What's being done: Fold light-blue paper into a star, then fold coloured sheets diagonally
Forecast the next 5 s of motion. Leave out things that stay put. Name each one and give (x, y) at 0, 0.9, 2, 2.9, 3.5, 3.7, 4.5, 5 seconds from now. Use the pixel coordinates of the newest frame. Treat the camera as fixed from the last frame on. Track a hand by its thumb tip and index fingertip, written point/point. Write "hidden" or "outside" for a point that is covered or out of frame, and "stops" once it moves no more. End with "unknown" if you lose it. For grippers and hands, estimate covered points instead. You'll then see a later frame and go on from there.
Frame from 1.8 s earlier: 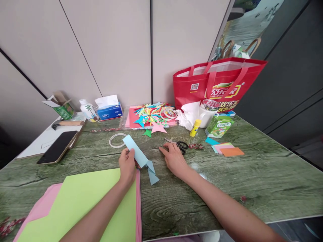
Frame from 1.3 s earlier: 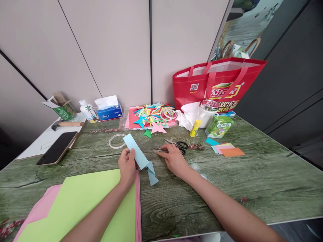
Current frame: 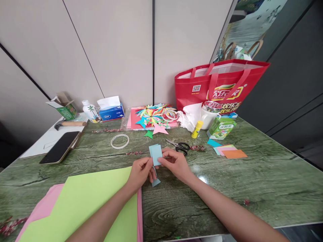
left hand: (155, 158)/(158, 170) (160, 162)/(154, 165) (154, 158)/(154, 161) (151, 156)/(153, 158) (154, 156)/(153, 164) (155, 157)/(153, 163) (156, 158)/(154, 158) (155, 157)/(152, 161)
right hand: (159, 160)/(161, 162) (163, 155)/(162, 148) (163, 153)/(162, 153) (164, 153)/(162, 153) (164, 152)/(163, 153) stops

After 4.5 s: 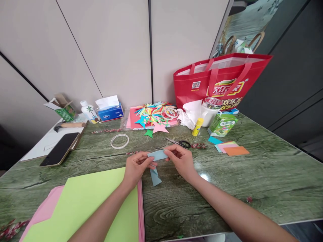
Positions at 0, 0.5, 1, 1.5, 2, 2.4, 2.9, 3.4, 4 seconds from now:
light-blue paper strip: (158, 155) (158, 155) (156, 155) (154, 159) (155, 158) (164, 156) (144, 155) (129, 152) (132, 153)
light-blue folded paper piece with pointed ends: (155, 176) (155, 176) (155, 176) (155, 176) (155, 176) (155, 176) (155, 176) (157, 157) (156, 154)
left hand: (156, 158)/(154, 157) (154, 157)/(152, 160) (150, 153)/(150, 153) (148, 151)/(152, 147) (153, 154)/(157, 152) (159, 164)/(155, 145) (142, 149)/(142, 144) (135, 145)/(139, 149) (138, 147)/(143, 148)
right hand: (165, 151)/(165, 151) (165, 151)/(165, 151) (165, 153)/(164, 153) (157, 172)/(156, 160) (162, 161)/(158, 150) (164, 158)/(164, 152) (159, 171)/(151, 156) (163, 160)/(157, 154) (165, 158)/(165, 161)

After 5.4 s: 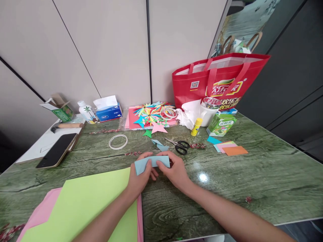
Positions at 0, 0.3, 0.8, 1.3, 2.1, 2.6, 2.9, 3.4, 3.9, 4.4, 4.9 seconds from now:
light-blue folded paper piece with pointed ends: (160, 145) (160, 145) (160, 142) (155, 141) (157, 146) stops
left hand: (154, 159)/(152, 155) (148, 155)/(147, 153) (150, 156)/(150, 155) (150, 156)/(150, 154) (149, 157)/(150, 154) (150, 157)/(150, 155) (151, 155)/(151, 153) (159, 164)/(155, 152) (159, 165)/(156, 164) (160, 166)/(159, 161) (157, 164)/(156, 165)
right hand: (158, 162)/(158, 159) (167, 150)/(165, 149) (167, 153)/(162, 150) (165, 153)/(160, 146) (163, 148)/(158, 154) (156, 170)/(148, 163) (156, 165)/(149, 159) (155, 162)/(154, 163) (158, 158)/(156, 158) (159, 158)/(158, 154) (159, 157)/(158, 154)

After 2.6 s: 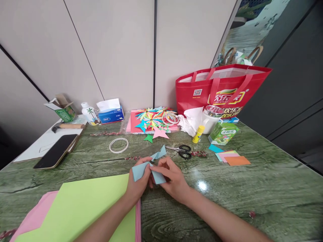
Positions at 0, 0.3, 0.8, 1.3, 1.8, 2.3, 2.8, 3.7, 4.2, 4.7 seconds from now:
light-blue paper strip: (149, 169) (149, 168) (154, 172) (155, 169) (157, 168) (157, 166) (158, 165) (158, 170) stops
left hand: (152, 163)/(152, 160) (153, 161)/(152, 159) (160, 171)/(156, 158) (161, 172)/(158, 171) (162, 173)/(160, 168) (158, 171)/(158, 172) (158, 169)/(160, 172) (162, 172)/(160, 168) stops
right hand: (158, 177)/(150, 169) (158, 172)/(150, 166) (157, 168)/(155, 169) (160, 164)/(158, 164) (161, 165)/(159, 161) (161, 163)/(160, 160) (162, 163)/(160, 160) (161, 164)/(160, 160) stops

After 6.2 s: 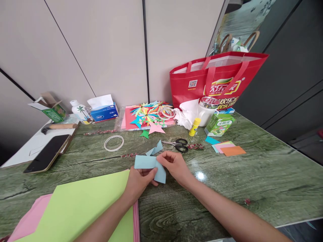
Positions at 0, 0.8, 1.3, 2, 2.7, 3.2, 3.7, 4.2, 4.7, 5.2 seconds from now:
left hand: (160, 169)/(157, 171) (157, 168)/(154, 173) (154, 165)/(151, 167) (150, 167)/(155, 168) (150, 170)/(157, 165) (151, 165)/(152, 167) (150, 161)/(148, 162) (149, 159)/(148, 161) (150, 159)/(146, 162) (153, 164)/(147, 167)
right hand: (157, 157)/(159, 163) (157, 159)/(158, 163) (155, 161)/(158, 168) (156, 159)/(159, 159) (154, 162)/(155, 162) (155, 162)/(155, 162) (153, 165)/(154, 163) (153, 165)/(155, 162) (153, 164)/(156, 162) (151, 170)/(152, 168)

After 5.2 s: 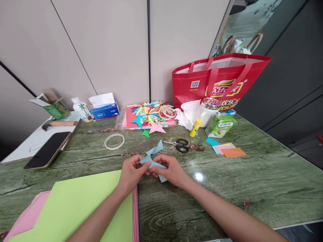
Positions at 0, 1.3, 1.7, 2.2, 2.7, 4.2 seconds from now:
light-blue paper strip: (154, 165) (155, 167) (156, 166) (155, 166) (155, 165) (148, 160)
left hand: (154, 163)/(148, 166) (155, 165)/(154, 170) (153, 162)/(152, 171) (153, 161)/(148, 168) (148, 158)/(145, 165) (156, 165)/(154, 160)
right hand: (151, 169)/(152, 167) (151, 170)/(155, 175) (153, 169)/(158, 174) (152, 168)/(156, 172) (152, 170)/(157, 172) (156, 159)/(155, 163)

